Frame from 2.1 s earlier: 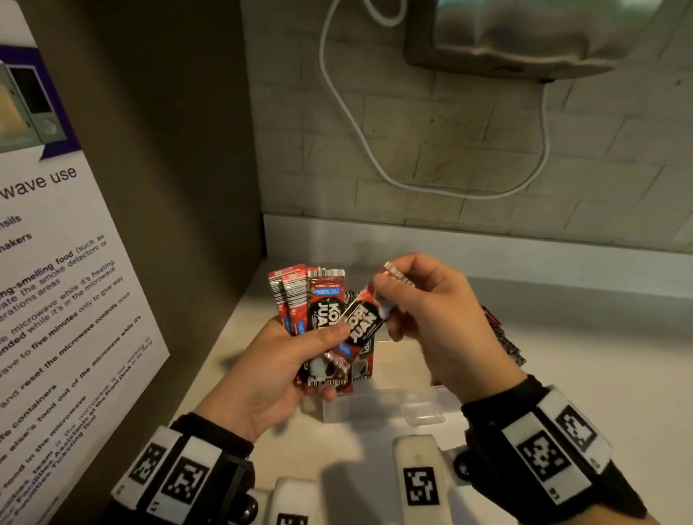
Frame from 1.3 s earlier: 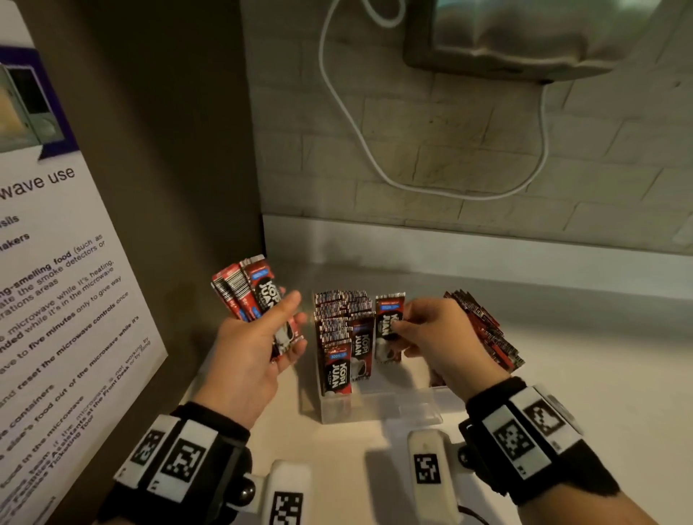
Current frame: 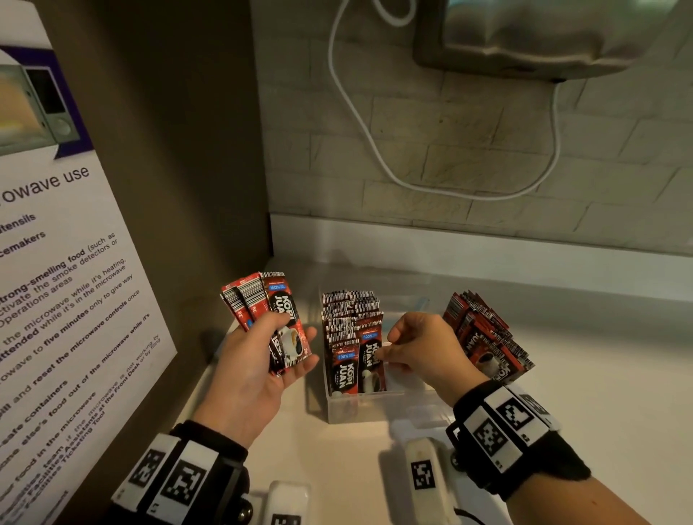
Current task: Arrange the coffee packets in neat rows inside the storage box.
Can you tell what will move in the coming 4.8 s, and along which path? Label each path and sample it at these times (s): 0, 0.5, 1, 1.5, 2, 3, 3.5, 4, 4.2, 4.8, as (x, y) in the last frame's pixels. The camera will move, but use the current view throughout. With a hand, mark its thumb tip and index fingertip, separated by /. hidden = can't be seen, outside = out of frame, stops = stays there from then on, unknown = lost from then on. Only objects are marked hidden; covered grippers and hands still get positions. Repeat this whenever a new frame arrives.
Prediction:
bunch of red coffee packets: (265, 319) (312, 321) (280, 329) (284, 329) (324, 341) (280, 309) (278, 328) (319, 335) (331, 335) (289, 308)
Kopi Juan coffee packet: (286, 319) (360, 329) (382, 350) (373, 365) (376, 370) (376, 370) hidden hidden hidden hidden
Kopi Juan coffee packet: hidden (325, 318) (289, 331) (298, 329) (358, 359) (396, 311) (375, 364) stops
Kopi Juan coffee packet: hidden hidden hidden hidden (329, 337) (287, 312) (285, 333) (343, 343) (364, 350) (379, 378)
Kopi Juan coffee packet: hidden hidden hidden hidden hidden hidden hidden (316, 328) (333, 333) (292, 309)
left hand: (291, 312)/(292, 304) (354, 331)/(351, 315) (315, 319)/(311, 315) (304, 319)/(314, 319) (367, 349)/(366, 339) (303, 276)/(315, 299) (291, 312)/(308, 316) (364, 331)/(359, 323) (380, 323)/(371, 324) (348, 327)/(322, 305)
right hand: (378, 353)/(393, 345) (354, 314)/(358, 309) (391, 347)/(397, 336) (379, 362)/(393, 348) (358, 307)/(365, 307) (403, 305)/(404, 301) (385, 357)/(390, 355) (381, 299)/(383, 307) (371, 329)/(372, 326) (389, 380)/(390, 342)

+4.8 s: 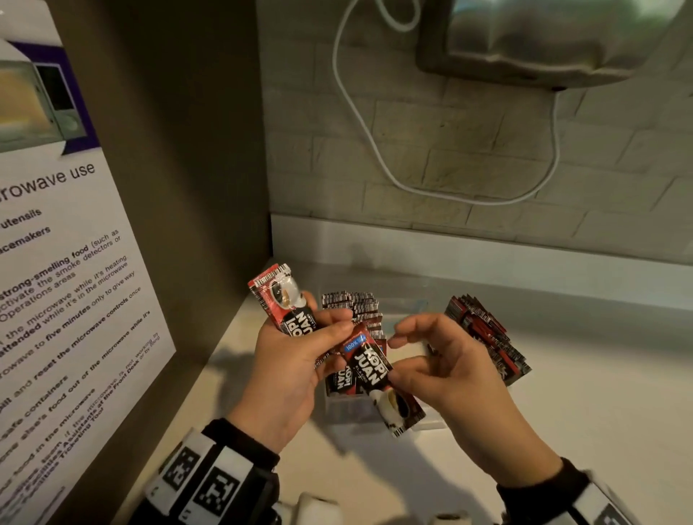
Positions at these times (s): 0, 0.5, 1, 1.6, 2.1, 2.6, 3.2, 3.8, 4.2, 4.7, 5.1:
bunch of red coffee packets: (289, 307) (278, 325) (278, 332) (279, 334) (287, 334) (323, 330) (305, 322) (294, 350) (295, 351) (295, 352) (281, 344)
Kopi Juan coffee packet: (378, 379) (426, 305) (386, 319) (384, 321) (384, 321) hidden hidden hidden hidden hidden hidden
Kopi Juan coffee packet: (292, 308) (280, 325) (281, 333) (282, 334) (289, 336) (356, 339) (398, 327) (391, 327) stops
Kopi Juan coffee packet: hidden hidden hidden hidden hidden (322, 327) (306, 322) (295, 350) (295, 351) (296, 352) (282, 344)
left hand: (347, 328)/(322, 305) (307, 303)/(309, 309) (307, 309)/(307, 315) (307, 312)/(307, 317) (311, 320)/(314, 321) (370, 340)/(363, 327) (337, 306)/(344, 322) (312, 326)/(318, 354) (313, 329)/(318, 354) (313, 329)/(316, 356) (299, 324)/(305, 346)
right hand: (387, 381)/(389, 343) (435, 303)/(432, 302) (389, 319)/(392, 315) (389, 315)/(394, 314) (387, 318)/(397, 313) (364, 304)/(367, 310) (400, 337)/(392, 331) (388, 332)/(393, 332) (385, 321)/(394, 329) (381, 316)/(389, 333) (387, 312)/(398, 326)

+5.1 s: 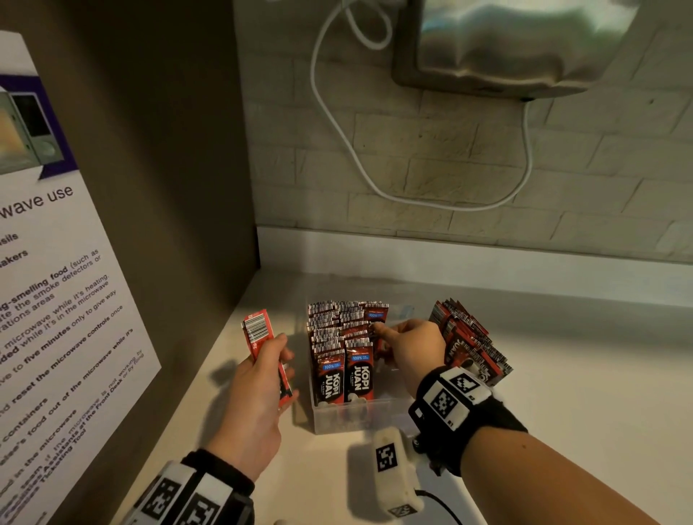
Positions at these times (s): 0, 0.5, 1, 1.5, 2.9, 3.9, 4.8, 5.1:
bunch of red coffee packets: (267, 356) (315, 351) hidden hidden hidden hidden hidden hidden
Kopi Juan coffee packet: (267, 356) (340, 367) (354, 348) (410, 314) (377, 332) (376, 333) hidden hidden
Kopi Juan coffee packet: hidden (311, 351) (278, 332) (273, 353) (287, 373) (354, 346) (377, 334) (380, 335)
left hand: (285, 335)/(291, 357) (357, 352)/(355, 346) (332, 325)/(327, 321) (284, 317)/(304, 320) (294, 338)/(321, 348) (353, 340)/(337, 321) (328, 396)/(347, 350) (330, 397)/(347, 351)
right hand: (374, 319)/(385, 333) (342, 331)/(347, 334) (398, 375)/(377, 359) (415, 315)/(415, 318) (374, 336)/(387, 334) (367, 383)/(367, 382) (381, 345)/(390, 343) (379, 346)/(389, 343)

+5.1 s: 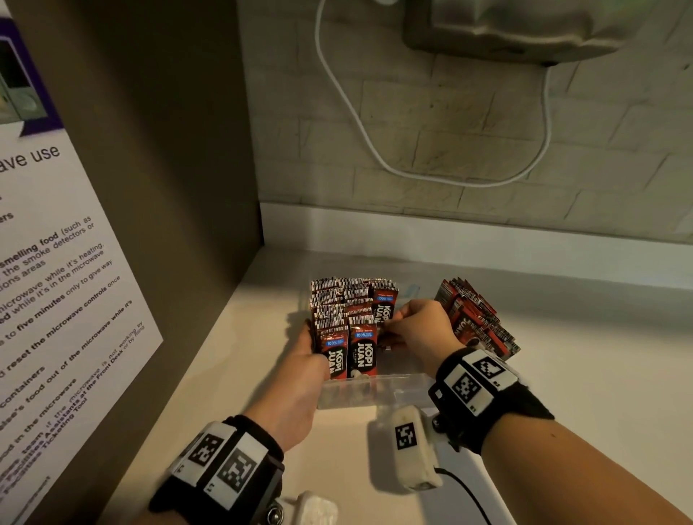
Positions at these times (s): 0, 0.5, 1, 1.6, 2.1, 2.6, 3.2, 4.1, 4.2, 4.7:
loose pile of dark red coffee packets: (478, 319) (478, 319) (478, 319) (483, 326) (477, 333) (469, 332) (467, 333) (466, 330) (466, 329) (449, 348)
bunch of red coffee packets: hidden hidden hidden hidden hidden hidden hidden (437, 313) (437, 313) (437, 286)
left hand: (332, 373)/(350, 327) (333, 371)/(351, 325) (331, 313)/(301, 264) (490, 374)/(434, 285) (460, 340)/(432, 303) (457, 330)/(445, 302) (447, 324)/(447, 301) (450, 339)/(463, 320) (449, 336)/(462, 316) (443, 301)/(448, 279)
right hand: (384, 324)/(393, 321) (386, 326)/(398, 320) (504, 262)/(523, 254) (484, 266)/(472, 280) (472, 340)/(453, 277) (458, 349)/(447, 276) (467, 339)/(444, 291) (451, 348)/(448, 296) (452, 349)/(450, 295) (469, 295)/(490, 243)

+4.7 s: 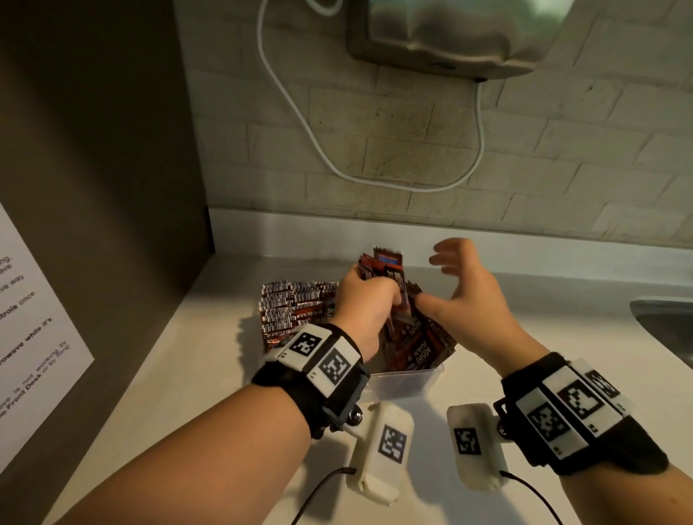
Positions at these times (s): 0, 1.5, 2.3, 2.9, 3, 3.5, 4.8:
bunch of red coffee packets: (384, 287) (304, 274) (269, 275) (299, 291) (301, 291) (197, 274) (232, 292)
Kopi Juan coffee packet: hidden hidden (351, 248) (349, 266) (349, 266) (339, 324) (333, 318)
Kopi Juan coffee packet: hidden hidden (274, 267) (305, 284) (307, 285) (201, 269) (242, 280)
left hand: (391, 301)/(395, 280) (330, 256)/(303, 225) (293, 256)/(294, 256) (332, 298)/(323, 280) (331, 297)/(325, 285) (212, 234)/(222, 256) (252, 273)/(259, 267)
right hand: (414, 295)/(432, 245) (320, 290)/(319, 274) (362, 273)/(371, 266) (355, 253)/(357, 261) (360, 259)/(358, 259) (346, 320)/(348, 320) (346, 293)/(357, 287)

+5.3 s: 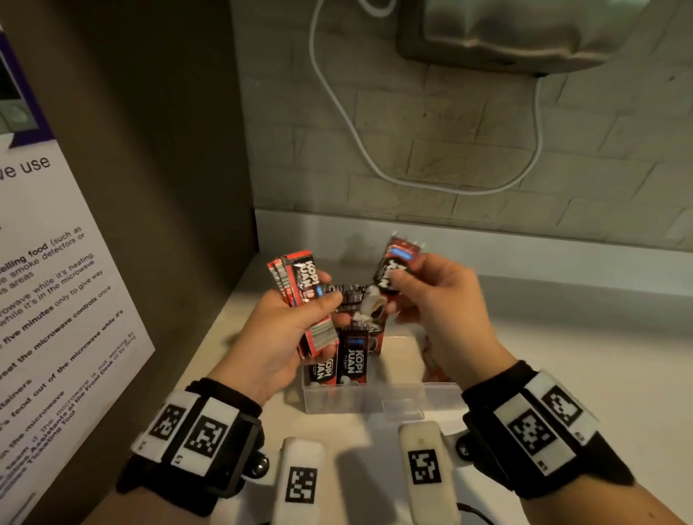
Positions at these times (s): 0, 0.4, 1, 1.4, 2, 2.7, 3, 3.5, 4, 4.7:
bunch of red coffee packets: (302, 304) (272, 295) (280, 300) (282, 300) (307, 303) (315, 304) (264, 292) (268, 299) (271, 300) (315, 310)
Kopi Juan coffee packet: (389, 279) (388, 331) (378, 328) (376, 328) (376, 334) (376, 334) (376, 334) hidden hidden hidden
Kopi Juan coffee packet: (311, 303) (282, 293) (296, 296) (300, 296) (348, 306) (374, 278) (397, 321) (379, 332) stops
Kopi Juan coffee packet: hidden hidden hidden hidden (313, 303) (317, 304) (266, 292) (269, 299) (272, 300) (337, 317)
left hand: (342, 293)/(334, 279) (283, 273)/(300, 274) (298, 278)/(300, 279) (302, 278)/(305, 279) (348, 303)/(346, 296) (359, 303)/(339, 292) (305, 277)/(288, 274) (307, 284)/(292, 280) (310, 284)/(295, 282) (355, 305)/(358, 297)
right hand: (390, 276)/(391, 271) (399, 326)/(402, 324) (384, 326)/(387, 325) (383, 325)/(390, 323) (361, 291)/(371, 289) (368, 295)/(370, 289) (402, 336)/(397, 325) (375, 343)/(389, 333) (376, 343)/(391, 333) (363, 285)/(369, 287)

